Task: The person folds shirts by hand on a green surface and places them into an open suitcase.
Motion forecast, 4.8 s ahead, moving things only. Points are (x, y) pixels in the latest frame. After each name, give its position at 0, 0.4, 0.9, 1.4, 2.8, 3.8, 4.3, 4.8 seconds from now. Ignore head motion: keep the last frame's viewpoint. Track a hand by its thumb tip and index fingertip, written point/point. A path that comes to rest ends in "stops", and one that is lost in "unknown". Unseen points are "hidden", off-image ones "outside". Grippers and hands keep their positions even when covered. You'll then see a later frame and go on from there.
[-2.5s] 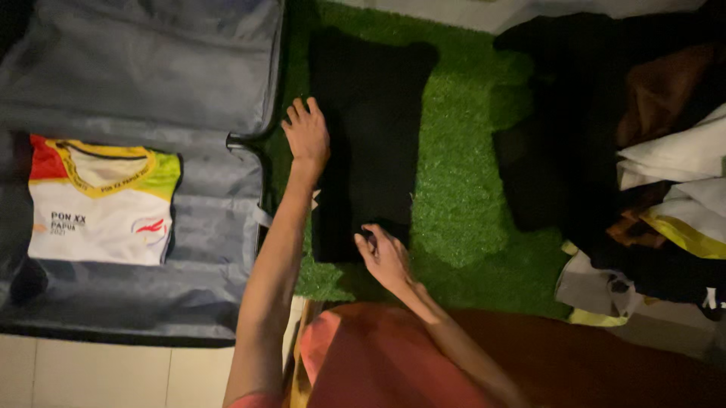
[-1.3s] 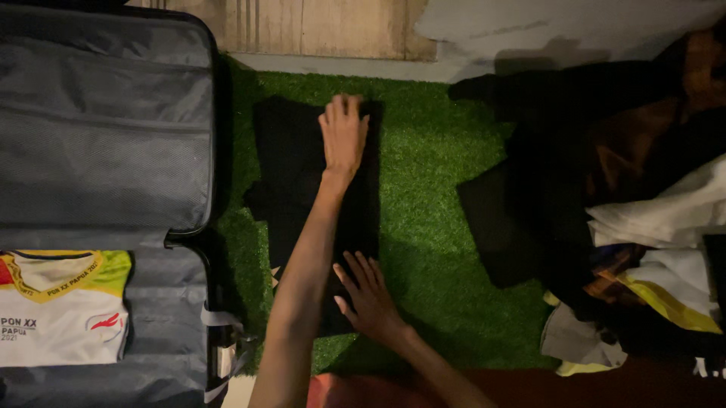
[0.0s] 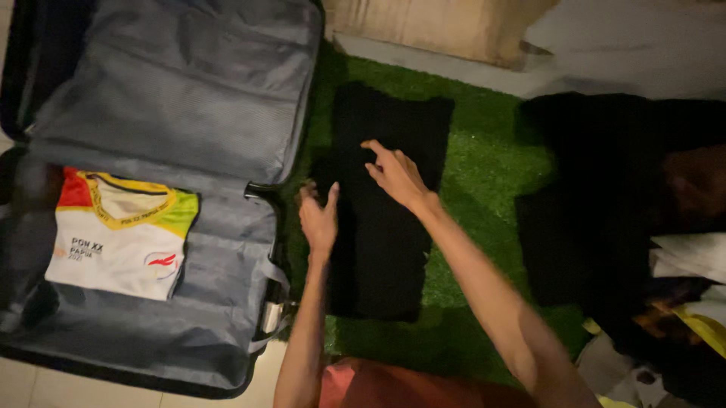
left hand: (334, 186)/(313, 185) (319, 185)/(312, 186) (333, 189)/(318, 179) (335, 192)/(326, 183) (385, 218)/(378, 204) (394, 241)/(383, 208) (386, 270)/(380, 237) (360, 302)/(372, 284)
right hand: (370, 167)/(366, 148) (354, 142)/(352, 140) (340, 168)/(329, 147) (346, 159)/(334, 139) (388, 145)/(402, 149) (391, 176)/(398, 149) (404, 207)/(406, 188) (389, 315)/(384, 288)

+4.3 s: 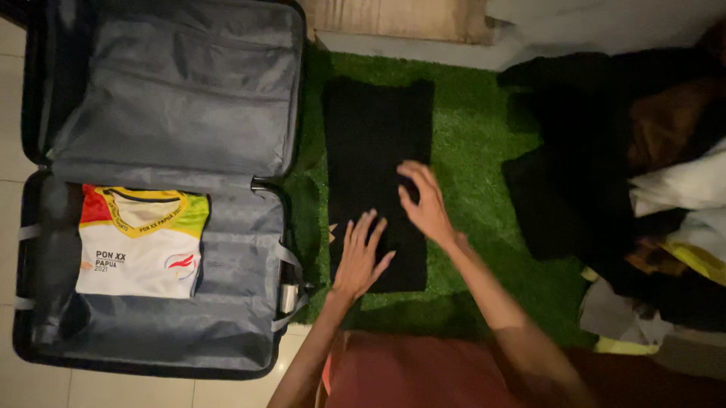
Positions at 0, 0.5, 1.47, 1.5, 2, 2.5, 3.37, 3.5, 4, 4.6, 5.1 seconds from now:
black T-shirt with gold ornament and white lettering: (378, 186) (380, 183) (383, 192) (384, 191) (383, 196) (385, 209) (384, 212) (386, 227) (390, 247) (394, 270) (397, 271)
left hand: (393, 253)/(382, 222) (373, 290)/(382, 271) (390, 297)/(396, 277) (393, 296)/(396, 275) (340, 129)/(325, 110) (337, 119)/(325, 104) (334, 143)/(329, 131) (331, 181)/(329, 167) (349, 280)/(353, 272) (350, 334)/(355, 325) (376, 345)/(370, 321)
right hand: (401, 189)/(401, 170) (402, 298)/(394, 272) (413, 292)/(406, 277) (411, 290)/(406, 277) (432, 141)/(438, 126) (416, 118)/(427, 106) (441, 136)/(437, 124) (449, 164)/(446, 151) (443, 266)/(439, 258) (451, 312)/(451, 306) (444, 324)/(450, 312)

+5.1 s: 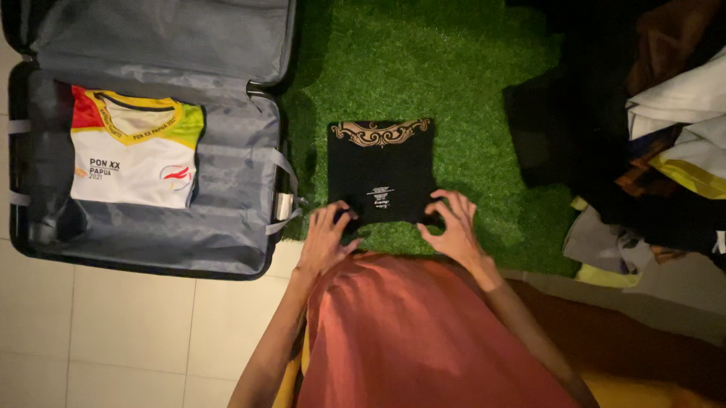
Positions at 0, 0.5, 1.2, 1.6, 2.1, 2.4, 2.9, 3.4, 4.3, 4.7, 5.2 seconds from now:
black T-shirt with gold ornament and white lettering: (381, 172) (383, 176) (379, 173) (377, 178) (377, 178) (377, 176) (379, 177) (386, 175) (419, 83) (423, 110) (419, 111)
left hand: (356, 242)/(351, 218) (394, 202)/(393, 178) (383, 159)/(402, 135) (393, 154)/(390, 124) (370, 211)/(365, 196) (375, 176)/(372, 153) (384, 163)/(381, 132) (361, 147)/(354, 121) (392, 28)/outside (381, 175)/(375, 170) (393, 156)/(388, 158)
right hand: (424, 228)/(430, 215) (435, 161)/(436, 159) (424, 177)/(437, 172) (428, 197)/(437, 191) (407, 216)/(407, 197) (406, 177)/(408, 154) (386, 162)/(389, 132) (385, 151)/(390, 110) (432, 100)/(434, 87) (437, 154)/(423, 150) (461, 143)/(470, 147)

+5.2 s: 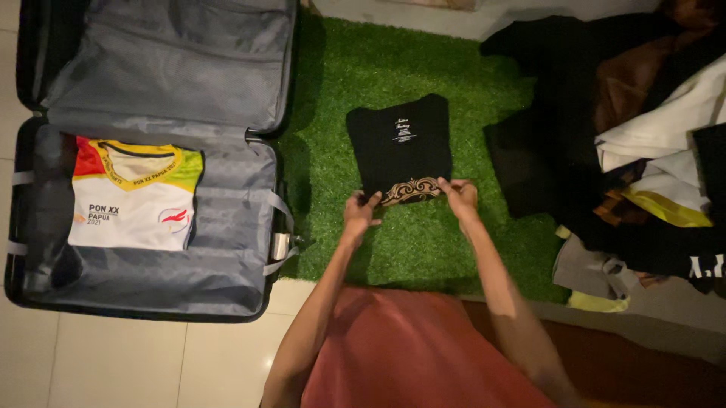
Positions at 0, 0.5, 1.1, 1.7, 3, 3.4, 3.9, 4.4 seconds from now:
black T-shirt with gold ornament and white lettering: (400, 151) (405, 168) (408, 169) (407, 170) (412, 176) (410, 176) (408, 175) (405, 171)
left hand: (379, 193)/(375, 195) (372, 220)/(357, 212) (374, 217)/(366, 217) (382, 211)/(374, 211) (431, 235)/(427, 202) (423, 233)/(416, 205) (355, 145)/(347, 140) (403, 185)/(388, 162)
right hand: (442, 179)/(451, 182) (455, 201)/(466, 192) (462, 195)/(463, 190) (440, 206)/(436, 197) (425, 197)/(424, 168) (426, 191)/(428, 164) (448, 123)/(450, 122) (426, 161)/(426, 141)

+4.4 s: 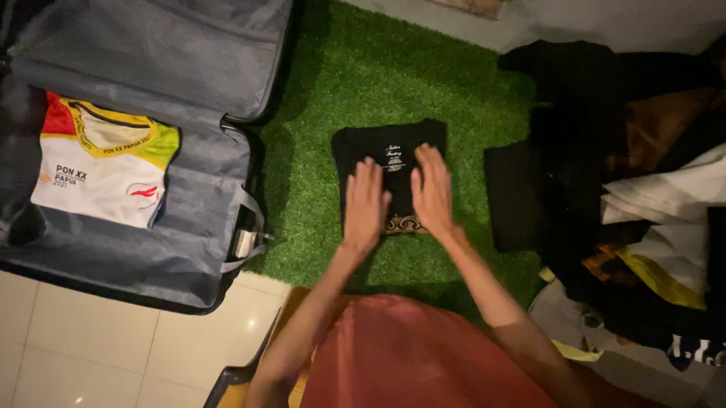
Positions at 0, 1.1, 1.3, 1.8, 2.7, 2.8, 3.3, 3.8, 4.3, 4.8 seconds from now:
black T-shirt with gold ornament and white lettering: (392, 178) (405, 182) (407, 187) (387, 205) (65, 271) (59, 254) (101, 178) (111, 168) (104, 164) (104, 165)
left hand: (388, 192)/(376, 165) (369, 162)/(362, 160) (371, 161)/(365, 151) (327, 229)/(332, 205) outside outside (51, 146)/(37, 112) (50, 135)/(27, 98) (30, 161)/(5, 123) (76, 222)/(75, 201)
right hand: (416, 171)/(420, 150) (440, 160)/(441, 155) (447, 167)/(443, 150) (446, 208)/(446, 166) (128, 266)/(140, 221) (124, 250)/(160, 205) (139, 177)/(180, 155) (169, 153)/(182, 142) (189, 166)/(208, 151) (151, 199)/(166, 198)

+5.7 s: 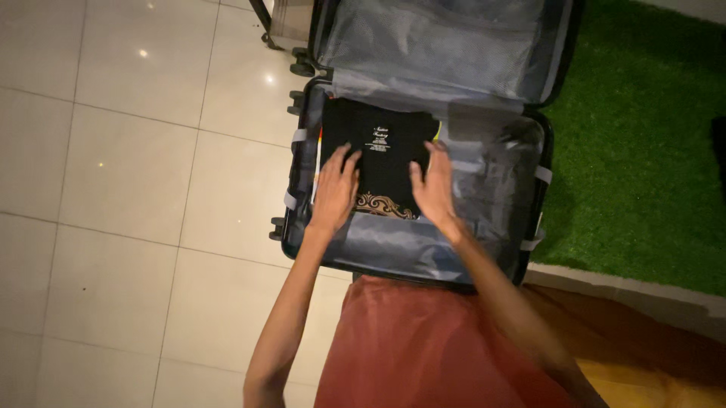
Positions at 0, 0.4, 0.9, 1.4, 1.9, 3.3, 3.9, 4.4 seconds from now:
black T-shirt with gold ornament and white lettering: (379, 158) (376, 166) (373, 161) (369, 164) (370, 162) (386, 142) stops
left hand: (357, 175)/(357, 151) (372, 161)/(354, 130) (377, 167)/(359, 134) (370, 171)/(349, 139) (355, 132)/(330, 105) (512, 234)/(516, 209) (689, 247)/(693, 224) (714, 225)/(717, 212)
right hand: (414, 165)/(428, 144) (396, 158)/(412, 135) (377, 178)/(391, 146) (378, 177)/(389, 146) (389, 159)/(409, 131) (536, 214)/(537, 203) (710, 241)/(715, 226) (715, 236)/(715, 222)

